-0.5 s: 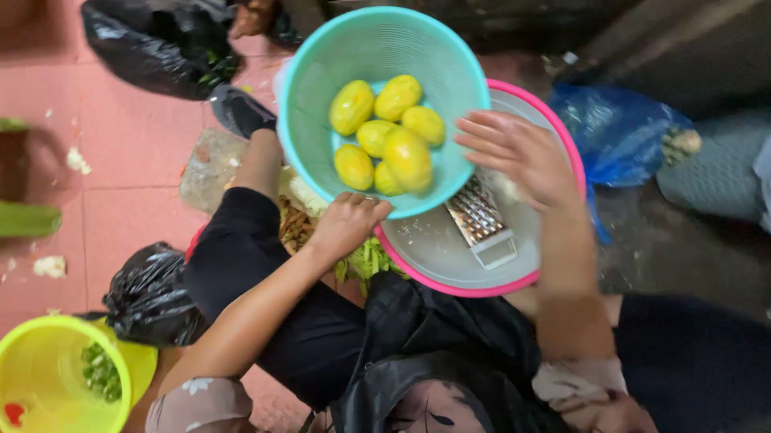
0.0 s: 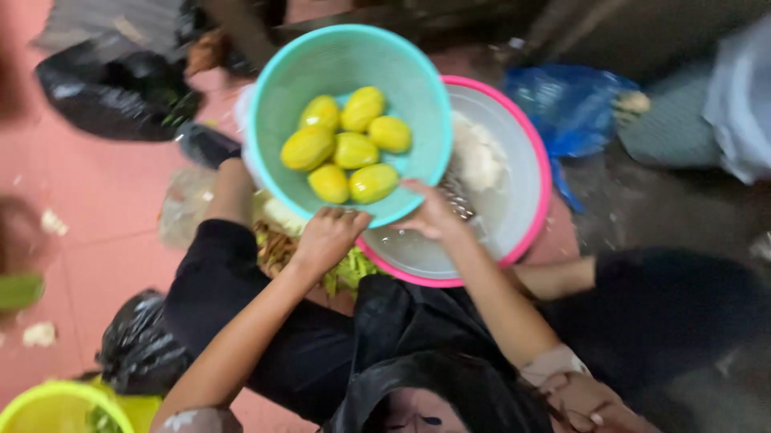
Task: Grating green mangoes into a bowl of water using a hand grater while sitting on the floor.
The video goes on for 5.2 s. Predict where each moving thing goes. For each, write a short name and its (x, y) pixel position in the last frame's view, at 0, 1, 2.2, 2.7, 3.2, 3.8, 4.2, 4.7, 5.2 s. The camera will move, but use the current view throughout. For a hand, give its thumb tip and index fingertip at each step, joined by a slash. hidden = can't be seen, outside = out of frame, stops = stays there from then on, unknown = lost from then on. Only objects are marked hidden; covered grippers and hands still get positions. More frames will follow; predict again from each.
teal plastic colander: (349, 125) hidden (651, 399) hidden hidden hidden hidden (536, 296) (536, 296)
pink-rimmed basin: (464, 183) (436, 194) (458, 181) (439, 168) stops
metal hand grater: (458, 202) (458, 202) (441, 201) (425, 199) (428, 192) (426, 175) (422, 177) (423, 197) (426, 195)
peeled white vegetable chunk: hidden hidden hidden hidden hidden (489, 153) (485, 167) (431, 204) (411, 199)
left hand: (354, 218)/(358, 220) (328, 235)/(327, 219) (494, 271)/(463, 255) (444, 267)/(432, 255) (445, 256)/(439, 244) (436, 208)/(439, 189) (433, 208)/(432, 198) (454, 278)/(438, 256) (448, 284)/(436, 258)

